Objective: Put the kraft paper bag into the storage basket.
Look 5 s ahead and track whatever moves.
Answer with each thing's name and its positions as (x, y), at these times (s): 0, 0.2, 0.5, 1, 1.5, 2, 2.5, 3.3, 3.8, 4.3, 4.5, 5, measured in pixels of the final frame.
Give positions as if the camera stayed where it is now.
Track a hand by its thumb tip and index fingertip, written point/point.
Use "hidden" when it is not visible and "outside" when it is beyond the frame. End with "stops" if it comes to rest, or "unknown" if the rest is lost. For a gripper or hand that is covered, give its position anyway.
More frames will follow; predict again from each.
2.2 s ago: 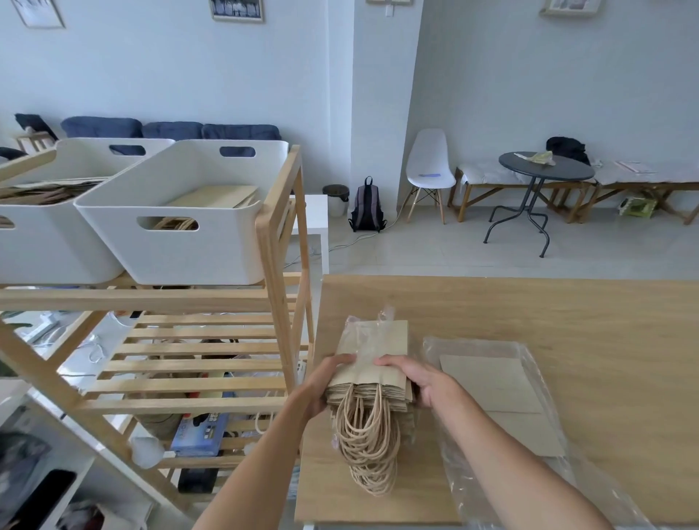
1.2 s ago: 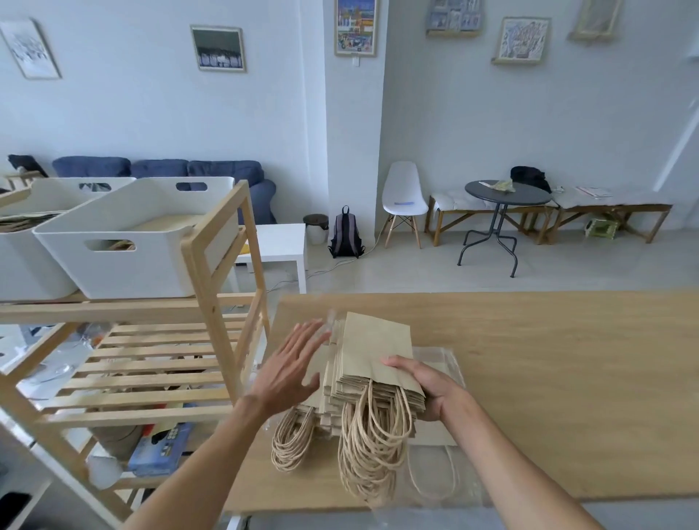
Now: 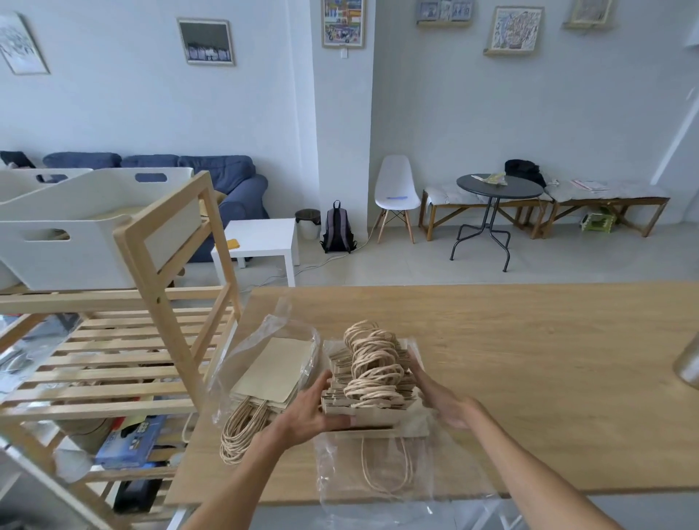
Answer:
thick stack of kraft paper bags: (371, 393) (372, 384) (365, 381) (367, 374) (371, 366) (370, 365) (376, 347) (271, 291) (138, 147) (76, 124) (65, 163) (72, 200)
left hand: (358, 416)/(334, 361) (359, 410)/(333, 358) (356, 409)/(344, 380) (360, 364)/(350, 357) (371, 377)/(332, 343) (370, 376)/(337, 353) (372, 353)/(342, 336) (258, 270)/(238, 261) (115, 140)/(110, 132) outside/(1, 155) outside/(2, 159) outside
right hand: (415, 346)/(402, 361) (429, 346)/(410, 355) (411, 364)/(386, 362) (362, 383)/(374, 359) (366, 394)/(382, 345) (364, 390)/(383, 359) (370, 367)/(390, 345) (270, 294)/(274, 274) (143, 175)/(156, 128) (105, 164)/(103, 115) (98, 180)/(95, 147) (115, 207)/(90, 169)

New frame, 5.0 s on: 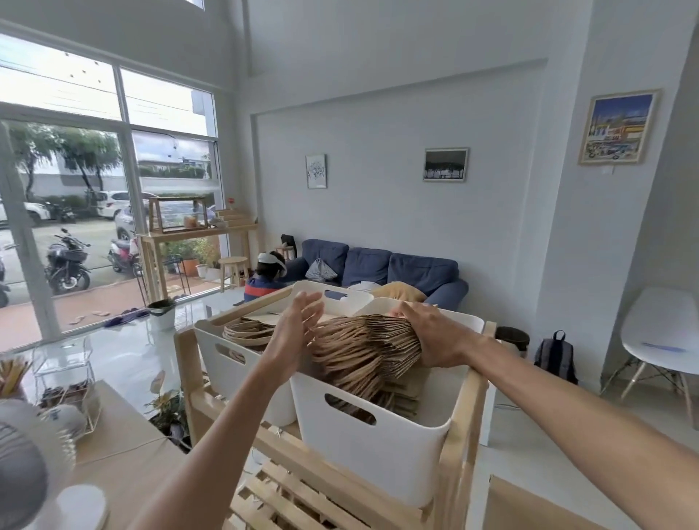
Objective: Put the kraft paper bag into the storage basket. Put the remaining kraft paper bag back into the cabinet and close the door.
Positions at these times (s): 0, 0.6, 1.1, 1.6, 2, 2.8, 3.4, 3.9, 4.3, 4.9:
thick stack of kraft paper bags: (371, 352) (384, 355) (382, 357) (381, 354) (386, 347) stops
left hand: (306, 292)/(323, 296) (340, 304)/(340, 314) (332, 298)/(334, 314) (329, 304)/(334, 318) (354, 295)/(349, 314) outside outside outside outside outside
right hand: (402, 362)/(391, 314) (425, 386)/(399, 309) (392, 324)/(396, 360) (398, 320)/(395, 354) (439, 313)/(455, 294) outside outside outside outside outside

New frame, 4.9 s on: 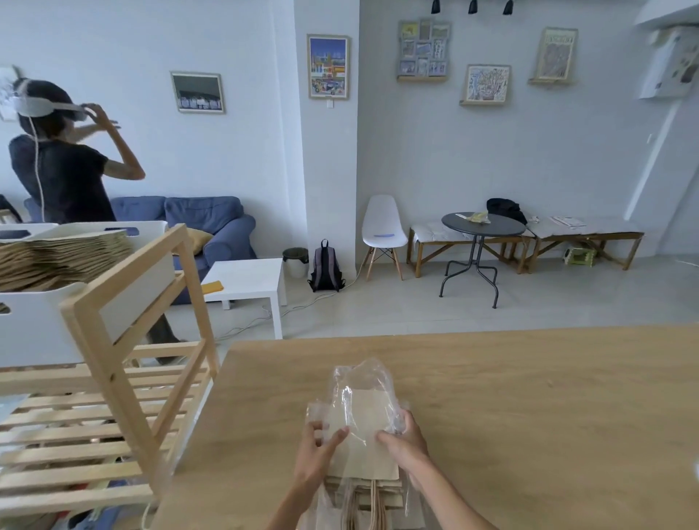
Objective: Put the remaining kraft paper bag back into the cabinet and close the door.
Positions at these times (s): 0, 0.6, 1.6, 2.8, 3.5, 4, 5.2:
small kraft paper bags in plastic wrap: (363, 439) (367, 462) outside outside outside outside outside
large flat kraft bag in plastic sleeve: (319, 421) (319, 421) outside outside outside outside hidden
left hand: (352, 430)/(333, 432) (336, 448)/(302, 462) outside outside outside outside outside
right hand: (375, 435)/(394, 407) (382, 458)/(438, 443) outside outside outside outside outside

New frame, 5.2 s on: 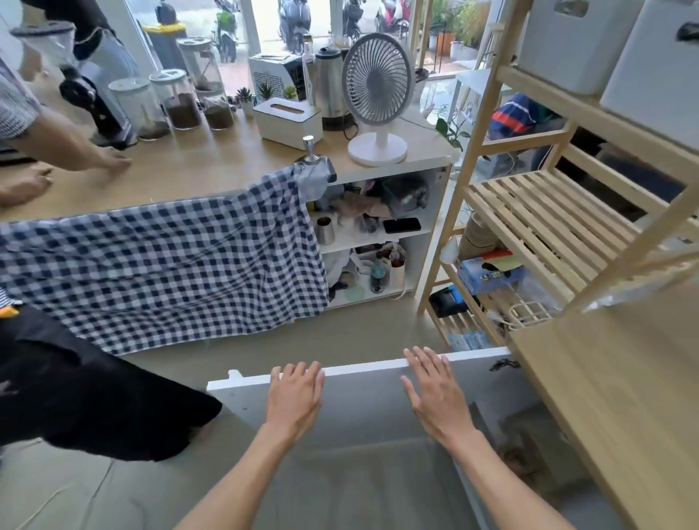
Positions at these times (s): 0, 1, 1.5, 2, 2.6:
white cabinet door: (366, 410) (400, 516) outside outside outside
left hand: (318, 373)/(314, 386) (423, 459)/(461, 437) outside/(526, 503) outside/(580, 518) outside/(639, 504)
right hand: (404, 381)/(407, 360) outside/(420, 488) outside outside outside

